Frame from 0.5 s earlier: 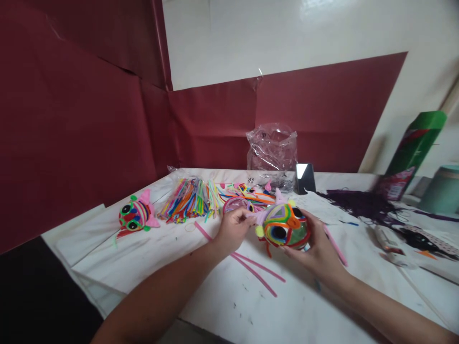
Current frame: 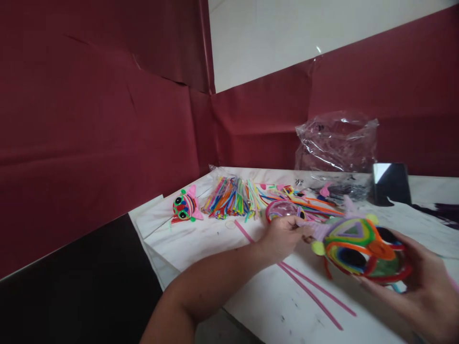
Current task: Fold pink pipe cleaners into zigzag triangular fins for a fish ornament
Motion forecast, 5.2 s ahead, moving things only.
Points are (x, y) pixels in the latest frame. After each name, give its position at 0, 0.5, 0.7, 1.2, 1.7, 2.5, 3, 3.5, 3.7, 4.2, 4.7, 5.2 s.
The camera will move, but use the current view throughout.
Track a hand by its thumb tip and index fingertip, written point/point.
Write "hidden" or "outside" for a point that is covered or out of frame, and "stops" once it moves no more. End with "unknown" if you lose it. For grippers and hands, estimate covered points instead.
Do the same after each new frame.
rainbow fish ornament with lilac fins: (361, 248) (360, 244) (347, 240) (339, 239) (351, 251) (364, 257) (366, 259) (381, 266) (381, 267) (380, 267) (381, 270) (384, 269)
left hand: (320, 229)/(311, 232) (338, 246)/(333, 230) (336, 244)/(325, 222) (331, 241)/(321, 217) (340, 250)/(332, 225) (353, 257)/(341, 228) (347, 249)/(333, 224) (376, 237)/(386, 240) (374, 232)/(382, 240) (370, 234)/(378, 242) (371, 235)/(378, 240) (373, 233)/(384, 235)

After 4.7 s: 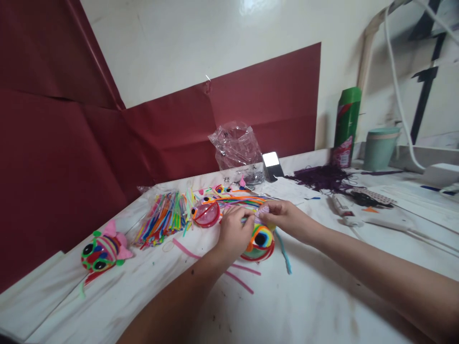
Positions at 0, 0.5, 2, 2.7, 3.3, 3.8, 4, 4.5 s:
rainbow fish ornament with lilac fins: (260, 241) (260, 240) (250, 233) (261, 233) (247, 230) (244, 227) (243, 225) (243, 222)
left hand: (252, 217)/(256, 219) (252, 215)/(258, 213) (231, 220)/(225, 222) (260, 248)/(263, 232) (249, 242)/(231, 218) (251, 239)/(238, 217) (250, 238)/(235, 218) (251, 239)/(235, 222)
right hand: (258, 215)/(262, 221) (258, 210)/(261, 214) (258, 225)/(250, 215) (262, 207)/(265, 211) (259, 234)/(247, 213) (260, 221)/(252, 214) (257, 218)/(254, 214) (258, 222)/(252, 215)

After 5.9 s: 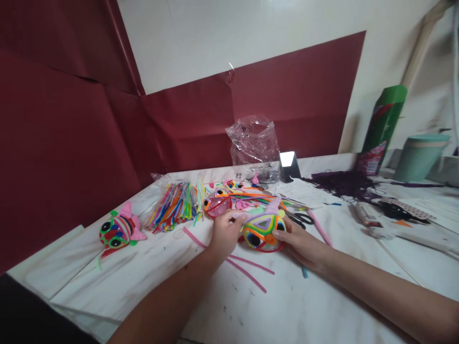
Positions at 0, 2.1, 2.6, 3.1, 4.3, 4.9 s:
rainbow fish ornament with lilac fins: (265, 230) hidden (376, 167) stops
clear pink fish ornament with eyes: (217, 204) (217, 204) (217, 204) (217, 204) (240, 193) (293, 169)

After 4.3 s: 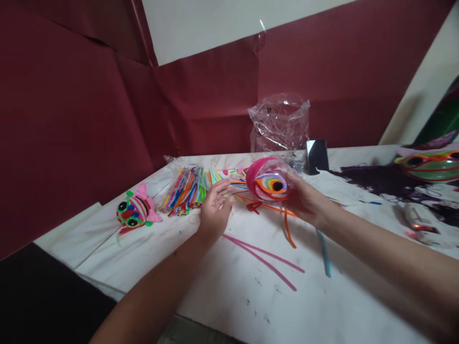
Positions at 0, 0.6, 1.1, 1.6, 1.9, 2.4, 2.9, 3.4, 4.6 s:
clear pink fish ornament with eyes: (268, 181) (343, 154) (352, 147) (382, 132) (380, 134) (348, 146) (357, 144) (344, 150) (284, 207)
pair of pink pipe cleaners: (247, 247) (246, 244) (258, 226) (276, 205) (285, 198) (272, 206) (275, 196) (274, 201) (250, 200)
loose bunch of multicolored pipe cleaners: (240, 186) (240, 186) (240, 186) (240, 186) (281, 183) (275, 198) (270, 184) (271, 186) (253, 187)
left hand: (234, 197)/(231, 184) (246, 248)/(249, 243) (250, 226)/(250, 229) (273, 208)/(269, 212) (282, 198)/(285, 197) (276, 213)/(275, 205) (277, 192)/(276, 187) (267, 202)/(268, 201) (241, 203)/(239, 194)
right hand: (282, 171)/(272, 168) (370, 143)/(348, 138) (389, 136)/(361, 131) (431, 117)/(407, 114) (421, 120)/(398, 120) (375, 137)/(363, 135) (383, 135)/(372, 134) (370, 140)/(360, 140) (289, 203)/(288, 193)

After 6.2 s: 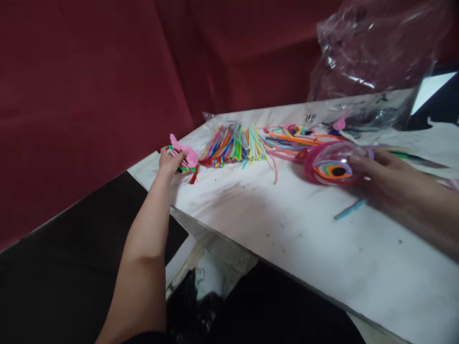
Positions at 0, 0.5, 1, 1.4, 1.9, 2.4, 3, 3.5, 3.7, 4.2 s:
clear pink fish ornament with eyes: (334, 164) (329, 163) (324, 161) (321, 160) (331, 153) (316, 153) (314, 166) stops
left hand: (185, 150)/(170, 145) (194, 175)/(184, 166) (196, 181)/(195, 182) (206, 180)/(203, 172) (334, 164)/(320, 122) (313, 165)/(310, 137) (305, 194)/(303, 147) (301, 196)/(308, 150) stops

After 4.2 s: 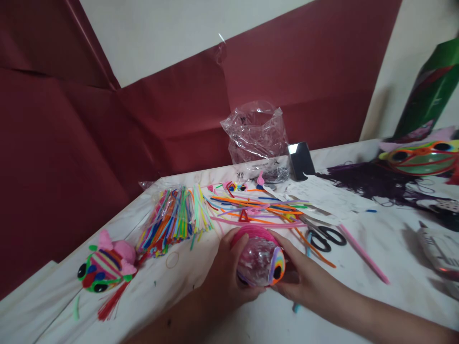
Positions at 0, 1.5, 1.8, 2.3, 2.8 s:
clear pink fish ornament with eyes: (258, 257) (238, 232) (246, 218) (245, 223) (245, 223)
pair of pink pipe cleaners: (258, 225) (292, 189) (295, 205) (264, 273) (255, 297)
left hand: (259, 288)/(246, 238) (245, 249)/(224, 216) (254, 238)/(232, 206) (261, 262)/(263, 281) (278, 302)/(282, 296)
right hand: (269, 280)/(264, 234) (302, 197)/(307, 206) (299, 220)/(306, 231) (284, 291)/(296, 306) (292, 291)/(297, 306)

